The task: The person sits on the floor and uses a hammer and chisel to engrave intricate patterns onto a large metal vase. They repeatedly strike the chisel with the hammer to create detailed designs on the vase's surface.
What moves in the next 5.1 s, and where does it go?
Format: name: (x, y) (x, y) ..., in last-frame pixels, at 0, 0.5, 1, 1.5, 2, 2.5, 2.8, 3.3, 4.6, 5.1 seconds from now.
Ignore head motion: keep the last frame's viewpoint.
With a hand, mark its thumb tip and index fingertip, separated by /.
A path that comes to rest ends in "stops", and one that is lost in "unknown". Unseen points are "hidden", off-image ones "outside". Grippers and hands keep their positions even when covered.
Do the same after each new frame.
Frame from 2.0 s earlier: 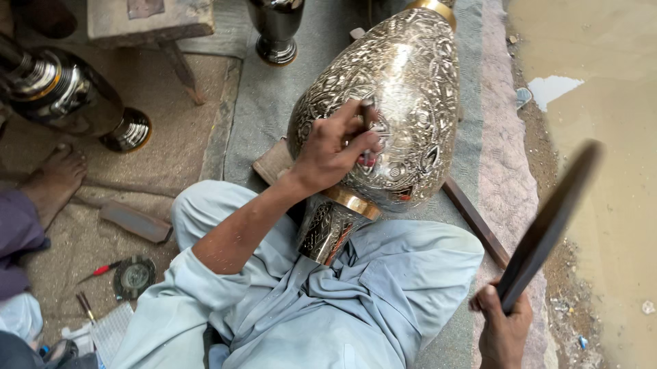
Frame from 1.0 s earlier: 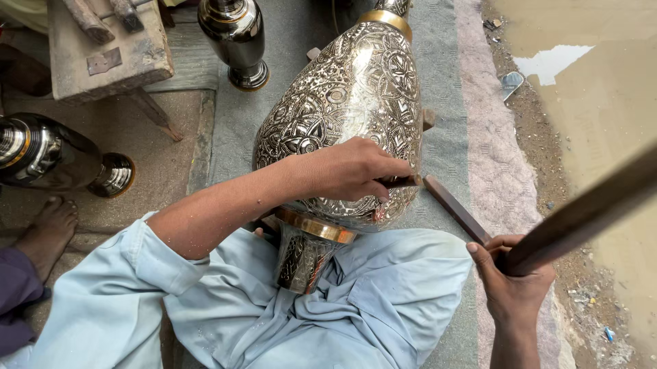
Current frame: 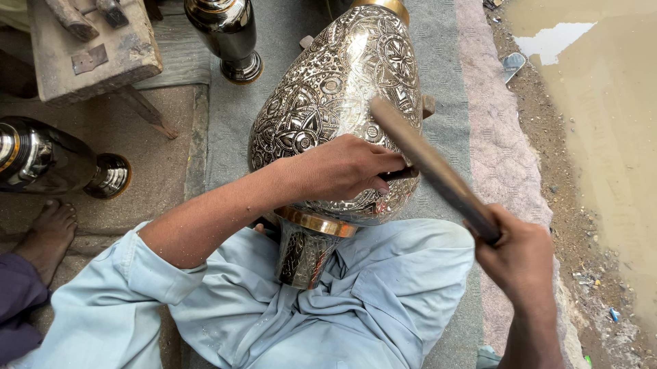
flat wooden striking stick: (436, 172) (440, 153) (572, 144) (488, 134) (567, 134) (460, 130) (561, 125) (518, 135) (476, 157) (590, 165)
small metal chisel: (400, 173) (396, 164) (394, 166) (397, 165) (391, 163) (386, 164) (386, 163) (387, 159) (380, 156) (380, 159)
left hand: (390, 197)/(413, 170) (386, 185)/(387, 165) (391, 184)/(392, 164) (391, 185)/(391, 164) (388, 181)/(390, 162) (388, 179)/(386, 161) (384, 179)/(384, 161) (387, 178)/(390, 156) (386, 172)/(377, 156) (386, 170)/(380, 157)
right hand: (468, 230)/(473, 219) (481, 216)/(486, 202) (477, 197)/(483, 190) (477, 199)/(488, 190) (484, 188)/(487, 186) (488, 190)/(498, 172) (482, 183)/(485, 176) (494, 180)/(502, 168) (525, 214)/(526, 179) (518, 208)/(521, 198)

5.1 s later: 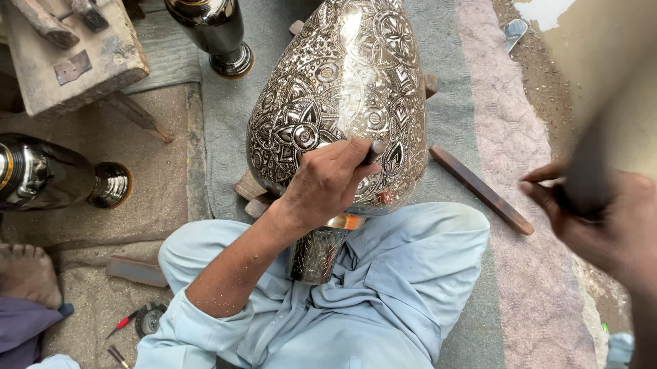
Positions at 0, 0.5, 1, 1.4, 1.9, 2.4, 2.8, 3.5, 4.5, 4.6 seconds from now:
flat wooden striking stick: (606, 138) (459, 104) (403, 89) (414, 116) (412, 122) (411, 145) (587, 215) (471, 253) (383, 234) (392, 258)
small metal chisel: (373, 152) (369, 148) (367, 148) (366, 149) (362, 154) (308, 150) (261, 146) (273, 172) (299, 205) (302, 209)
left hand: (380, 163)/(373, 150) (377, 160)/(368, 145) (375, 161)/(366, 144) (377, 162)/(366, 147) (375, 163)/(364, 152) (369, 164)/(363, 154) (283, 150)/(274, 142) (293, 176)/(284, 168) (319, 218)/(297, 202) (320, 214)/(306, 202)
right hand: (526, 189)/(530, 179) (534, 163)/(533, 136) (503, 158)/(497, 148) (529, 156)/(517, 131) (523, 159)/(507, 141) (531, 177)/(519, 151) (469, 212)/(477, 211) (435, 245)/(441, 251) (437, 238)/(447, 228) (406, 249)/(408, 233)

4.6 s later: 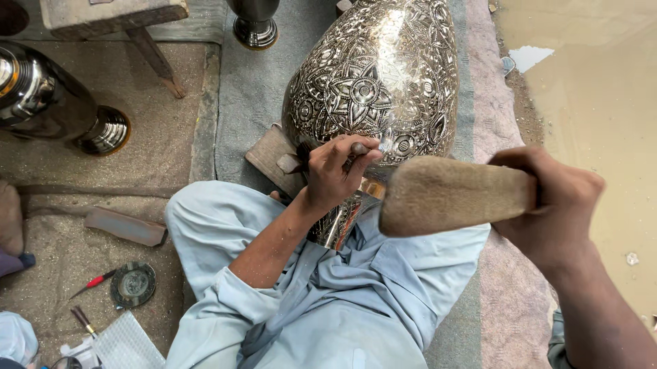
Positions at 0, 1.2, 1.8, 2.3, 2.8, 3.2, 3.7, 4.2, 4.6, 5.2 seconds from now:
flat wooden striking stick: (467, 193) (402, 161) (421, 162) (416, 159) (414, 152) (475, 148) (448, 126) (427, 140) (583, 154) (450, 131)
small metal chisel: (360, 150) hidden hidden hidden hidden (356, 135) (369, 137) (378, 144) (383, 141) (375, 141)
left hand: (376, 158)/(367, 141) (379, 156)/(371, 146) (378, 157)/(376, 148) (378, 153)/(376, 146) (387, 155)/(383, 143) (373, 142)/(368, 133) (380, 146)/(377, 129) (384, 151)/(380, 139) (381, 152)/(381, 144) (383, 152)/(375, 141)
right hand: (481, 186)/(496, 164) (494, 180)/(496, 159) (490, 181)/(503, 173) (501, 181)/(501, 168) (491, 196)/(503, 172) (490, 196)/(495, 187) (509, 163)/(507, 162) (513, 185)/(512, 163) (502, 184)/(505, 162) (515, 162)/(515, 151)

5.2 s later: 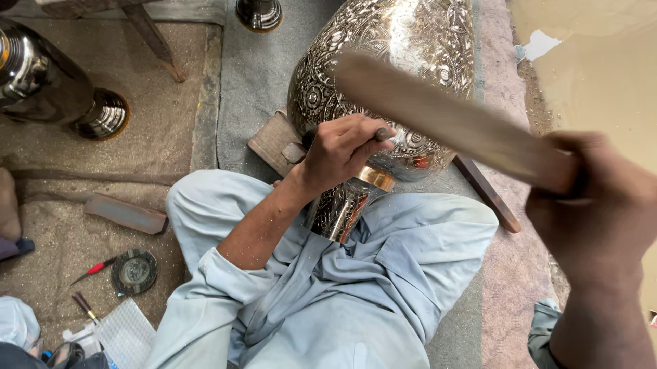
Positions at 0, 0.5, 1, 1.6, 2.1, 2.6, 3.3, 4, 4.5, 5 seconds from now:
flat wooden striking stick: (462, 125) (449, 135) (430, 153) (470, 160) (473, 134) (452, 102) (430, 122) (613, 105) (583, 115) (442, 117)
small metal chisel: (383, 134) hidden hidden hidden (351, 111) (370, 117) (380, 131) (386, 121) (388, 127) (379, 127)
left hand: (390, 146)/(383, 133) (393, 147)/(388, 137) (386, 145)/(386, 133) (386, 152)/(379, 146) (365, 124)/(364, 112) (378, 130)/(379, 112) (384, 138)/(387, 125) stops
right hand: (529, 159)/(530, 148) (530, 174)/(528, 155) (498, 170)/(518, 162) (522, 189)/(520, 168) (494, 182)/(498, 169) (518, 129)/(516, 136) (513, 145)/(505, 147) (514, 138)/(528, 134) (500, 145)/(505, 151) (519, 147)/(515, 144)

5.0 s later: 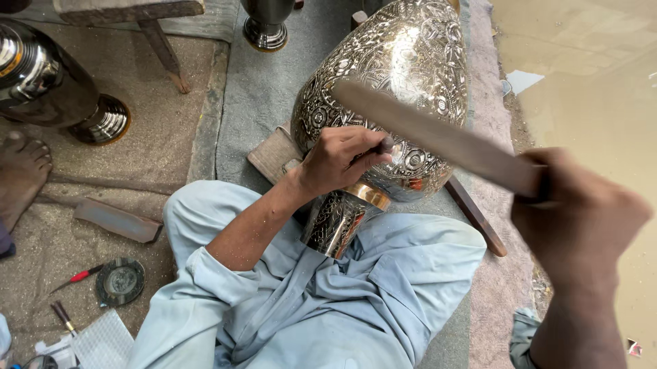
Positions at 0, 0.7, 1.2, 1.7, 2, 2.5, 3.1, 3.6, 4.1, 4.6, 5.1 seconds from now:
flat wooden striking stick: (443, 140) (470, 168) (479, 150) (485, 130) (532, 119) (499, 106) (444, 145) (462, 130) (488, 125) (454, 143) (441, 142)
small metal chisel: (385, 146) (376, 122) (397, 137) (401, 138) (399, 135) (398, 136) (391, 139) (394, 135) (391, 134) (343, 116) (370, 142)
left hand: (391, 157)/(391, 142) (384, 138)/(384, 121) (394, 153)/(404, 128) (395, 154)/(404, 139) (396, 151)/(404, 128) (393, 154)/(403, 132) (390, 154)/(399, 136) (393, 156)/(396, 135) (394, 154)/(398, 136) (369, 123)/(370, 119) (376, 152)/(376, 135)
right hand: (513, 173)/(509, 170) (465, 218)/(492, 216) (488, 194)/(503, 198) (514, 186)/(515, 177) (520, 186)/(527, 179) (511, 175)/(514, 161) (508, 187)/(514, 177) (518, 181)/(515, 175) (522, 181)/(523, 167) (523, 191)/(519, 179) (512, 175)/(506, 173)

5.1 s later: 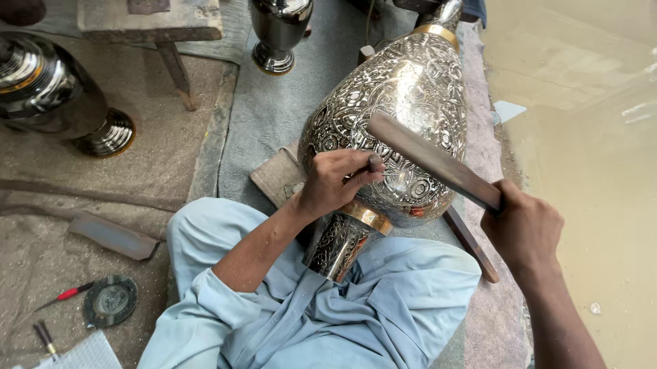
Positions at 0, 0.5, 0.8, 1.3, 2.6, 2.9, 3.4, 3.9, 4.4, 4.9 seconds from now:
flat wooden striking stick: (438, 164) (444, 128) (445, 139) (420, 162) (421, 168) (419, 175) (433, 157) (424, 148) (453, 161) (411, 198)
small metal chisel: (375, 163) (378, 161) (379, 162) (377, 172) (380, 178) (383, 174) (388, 169) (391, 167) (378, 168) hidden
left hand: (380, 173)/(381, 156) (384, 173)/(382, 157) (381, 174)/(382, 161) (384, 178)/(385, 166) (386, 182)/(388, 171) (388, 185)/(391, 175) (391, 180)/(394, 168) (391, 182)/(392, 166) (386, 184)/(384, 168) (371, 187)/(377, 175)
right hand: (506, 198)/(499, 197) (495, 176)/(495, 164) (493, 185)/(489, 169) (507, 197)/(501, 181) (508, 200)/(501, 180) (510, 207)/(496, 181) (513, 189)/(500, 177) (507, 190)/(511, 183) (515, 195)/(511, 189) (504, 215)/(493, 187)

